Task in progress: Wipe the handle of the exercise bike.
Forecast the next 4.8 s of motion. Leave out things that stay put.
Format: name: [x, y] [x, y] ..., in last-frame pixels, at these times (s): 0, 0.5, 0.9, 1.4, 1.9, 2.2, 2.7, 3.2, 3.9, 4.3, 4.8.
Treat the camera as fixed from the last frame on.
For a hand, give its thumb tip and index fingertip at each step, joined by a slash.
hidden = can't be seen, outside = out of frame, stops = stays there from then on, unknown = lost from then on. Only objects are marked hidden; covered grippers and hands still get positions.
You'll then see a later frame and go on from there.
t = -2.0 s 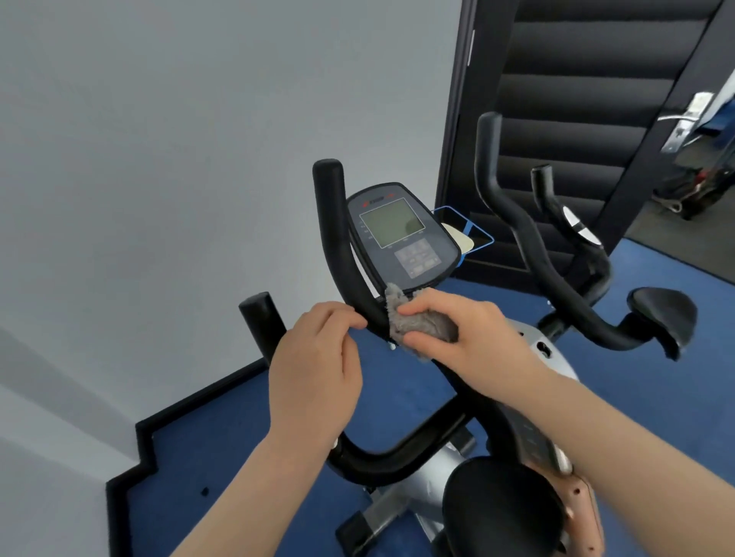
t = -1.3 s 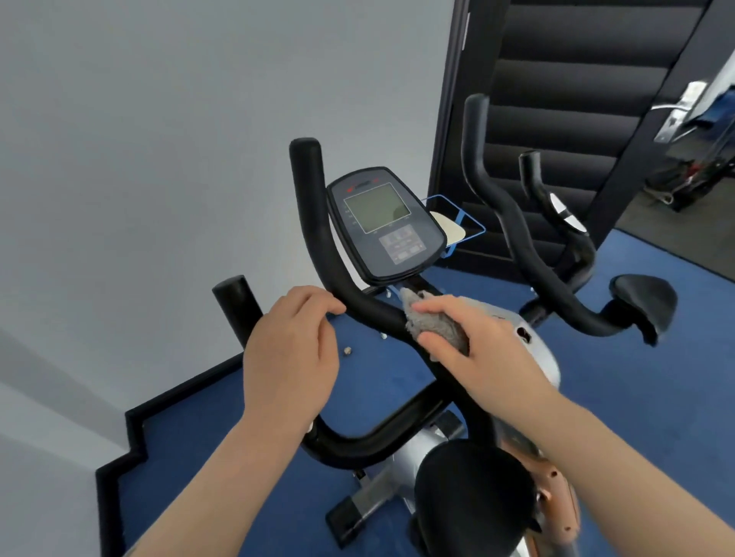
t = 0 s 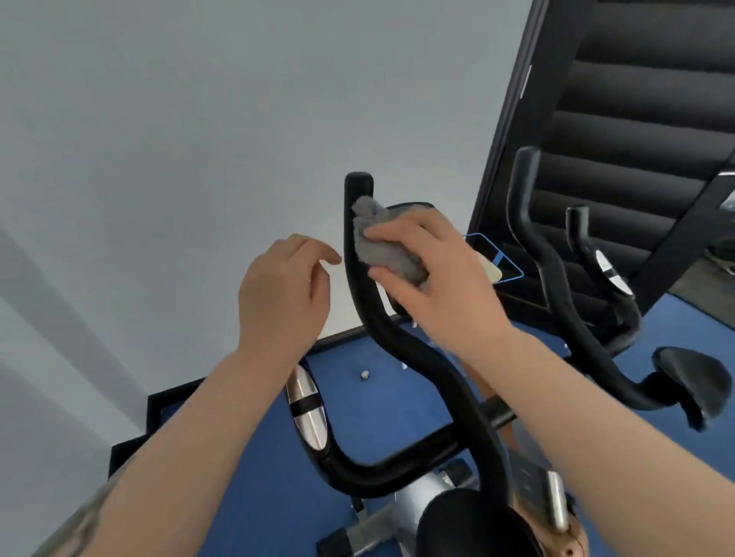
grey cleaning cloth: [385, 245] [360, 229] [378, 243] [390, 219] [381, 288] [384, 308] [468, 380] [509, 419] [422, 458] [350, 462] [347, 461]
left hand: [308, 269]/[332, 263] [309, 269]/[326, 280] [310, 275]/[326, 277] [313, 278]/[329, 281] [312, 287]/[335, 288] [328, 337]/[353, 340] [318, 348]/[350, 348] [425, 486]/[465, 482] [318, 474]/[322, 411] [300, 480]/[316, 414] [276, 481]/[302, 411]
right hand: [376, 270]/[370, 233] [353, 264]/[337, 234] [365, 258]/[368, 228] [376, 222]/[377, 200] [369, 294]/[369, 298] [370, 322]/[368, 285] [463, 388]/[458, 344] [500, 425]/[488, 413] [413, 484]/[383, 446] [334, 497]/[324, 445] [326, 470]/[334, 449]

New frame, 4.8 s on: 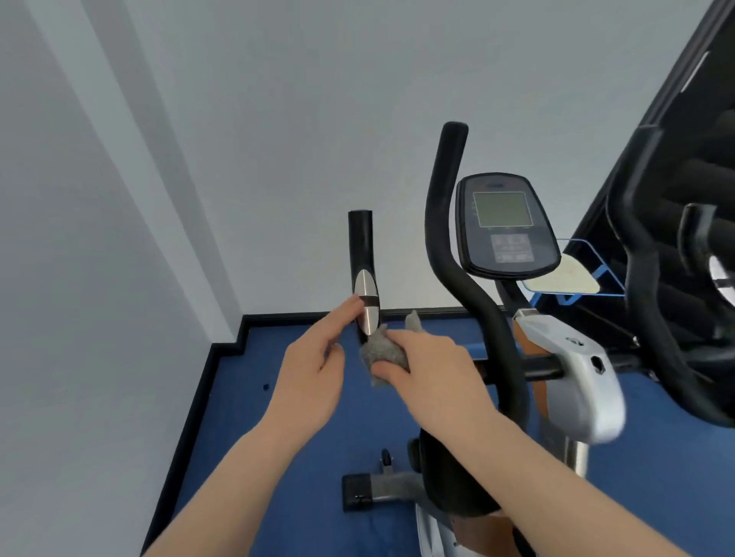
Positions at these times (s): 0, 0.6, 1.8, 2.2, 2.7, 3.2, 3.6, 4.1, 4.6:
grey cleaning cloth: [387, 351] [371, 320] [365, 235] [384, 326] [438, 369] [435, 367] [518, 334] [517, 344] [504, 309]
left hand: [331, 350]/[362, 300] [324, 306]/[366, 264] [325, 251]/[350, 201] [349, 277]/[381, 260] [387, 321]/[418, 310] [405, 327]/[438, 317] [460, 352]/[483, 332] [453, 355]/[478, 342] [450, 354]/[475, 344]
right hand: [370, 349]/[379, 342] [354, 313]/[370, 315] [352, 235]/[355, 224] [369, 325]/[376, 318] [430, 376]/[421, 347] [429, 365]/[426, 352] [512, 343]/[509, 329] [516, 345]/[521, 323] [501, 304]/[497, 311]

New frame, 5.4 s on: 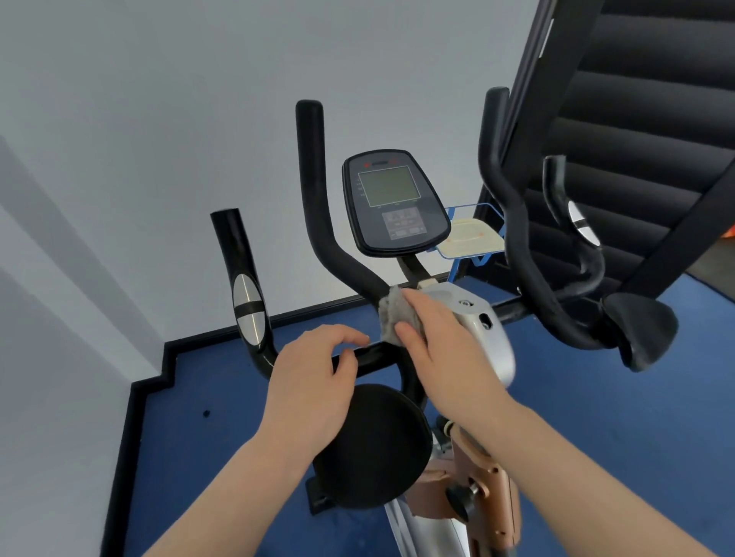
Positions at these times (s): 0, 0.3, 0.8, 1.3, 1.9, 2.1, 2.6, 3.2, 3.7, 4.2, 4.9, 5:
grey cleaning cloth: [399, 315] [390, 297] [396, 375] [394, 389] [350, 388] [376, 337] [334, 367] [297, 364] [251, 356] [257, 356] [255, 342] [239, 303]
left hand: [348, 343]/[371, 331] [341, 344]/[366, 335] [340, 379]/[366, 365] [343, 390]/[366, 379] [305, 388]/[312, 383] [268, 372]/[275, 333] [254, 374]/[273, 331] [235, 354]/[257, 321] [249, 305]/[259, 290] [244, 300]/[268, 305] [233, 287]/[252, 275] [217, 261]/[237, 244]
right hand: [394, 322]/[390, 291] [385, 300]/[389, 276] [381, 385]/[371, 359] [391, 394]/[383, 363] [349, 385]/[326, 368] [368, 354]/[354, 321] [327, 385]/[310, 369] [282, 377]/[291, 357] [240, 351]/[258, 337] [247, 357]/[254, 353] [245, 341]/[249, 324] [234, 309]/[240, 290]

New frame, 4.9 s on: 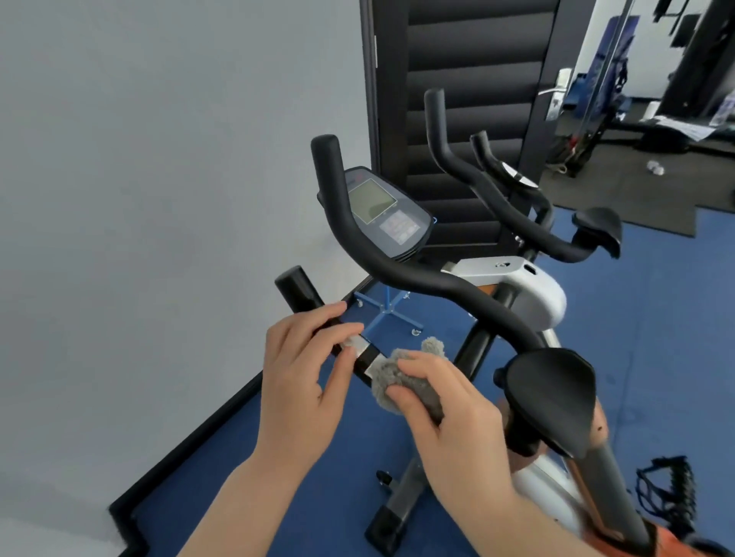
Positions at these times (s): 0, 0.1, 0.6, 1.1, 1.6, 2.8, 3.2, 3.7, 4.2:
grey cleaning cloth: [408, 380] [366, 354] [310, 285] [318, 299] [366, 362] [286, 351] [171, 385] [212, 405] [153, 421]
left hand: [345, 343]/[358, 322] [310, 327]/[326, 299] [269, 303]/[285, 260] [275, 316]/[292, 270] [276, 320]/[292, 268] [309, 373]/[292, 338] [183, 367]/[171, 382] [218, 397]/[239, 383] [149, 418]/[184, 376]
right hand: [391, 386]/[392, 366] [361, 363]/[360, 341] [296, 285]/[302, 271] [309, 299]/[319, 278] [343, 377]/[363, 346] [311, 321]/[293, 292] [249, 347]/[260, 344] [188, 315]/[204, 284] [140, 428]/[169, 347]

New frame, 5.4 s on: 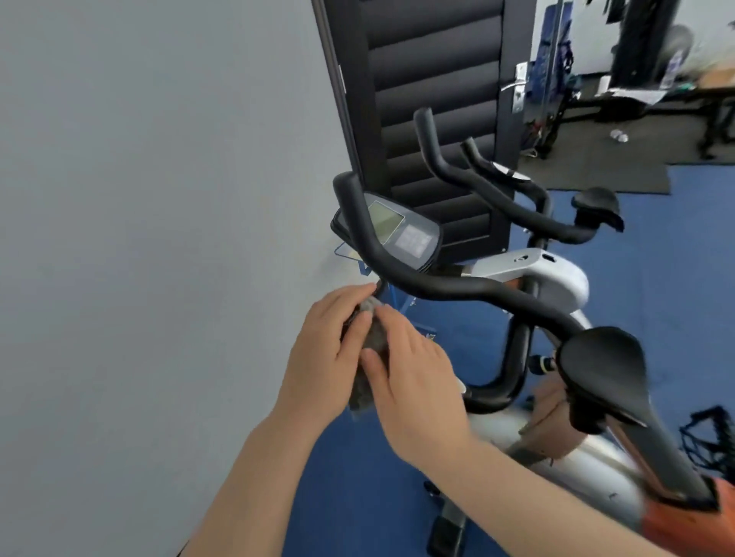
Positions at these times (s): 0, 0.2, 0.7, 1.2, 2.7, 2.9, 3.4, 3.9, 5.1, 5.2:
grey cleaning cloth: [367, 350] [345, 346] [443, 384] [409, 356] [506, 385] [522, 381] [516, 400] [521, 343] [488, 302] [479, 305]
left hand: [360, 313]/[377, 287] [323, 311]/[341, 287] [347, 340]/[334, 291] [332, 339]/[337, 297] [441, 363]/[443, 354] [440, 365]/[448, 362] [440, 364]/[451, 364] [456, 329]/[463, 318] [454, 323]/[451, 321] [456, 322]/[452, 322]
right hand: [364, 345]/[364, 305] [330, 324]/[347, 293] [450, 392]/[452, 350] [362, 328]/[373, 307] [518, 389]/[530, 378] [517, 379]/[510, 388] [509, 389]/[513, 391] [497, 320]/[505, 332] [487, 306]/[463, 263] [472, 299]/[447, 267]

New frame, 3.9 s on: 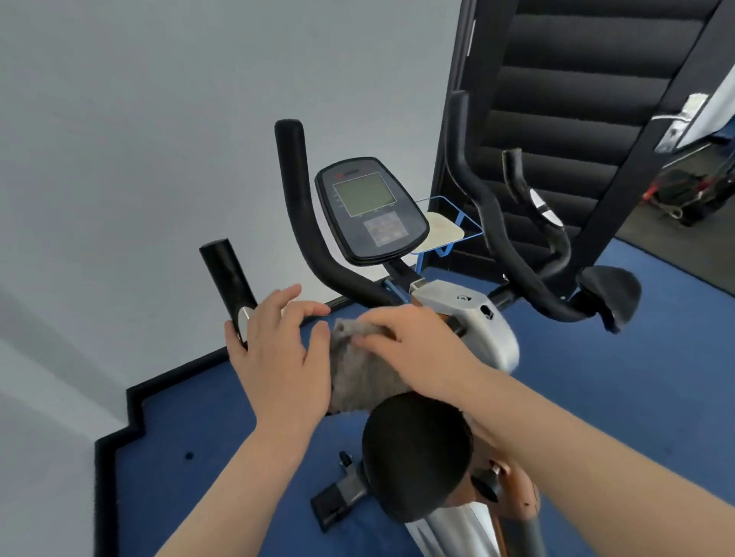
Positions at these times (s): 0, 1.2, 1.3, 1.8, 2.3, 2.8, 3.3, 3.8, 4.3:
grey cleaning cloth: [362, 370] [382, 318] [375, 316] [381, 318] [385, 300] [330, 275] [327, 269] [310, 217] [337, 262]
left hand: [319, 322]/[331, 316] [309, 314]/[322, 313] [312, 315]/[323, 315] [314, 312]/[323, 315] [299, 290]/[308, 292] [249, 261]/[258, 241] [250, 260]/[259, 240] [249, 261]/[258, 242] [243, 265]/[256, 247]
right hand: [352, 335]/[356, 351] [375, 320]/[384, 268] [366, 306]/[371, 265] [373, 313]/[370, 281] [373, 268]/[361, 258] [338, 291]/[312, 255] [321, 268]/[302, 237] [321, 216]/[301, 177] [363, 262]/[332, 236]

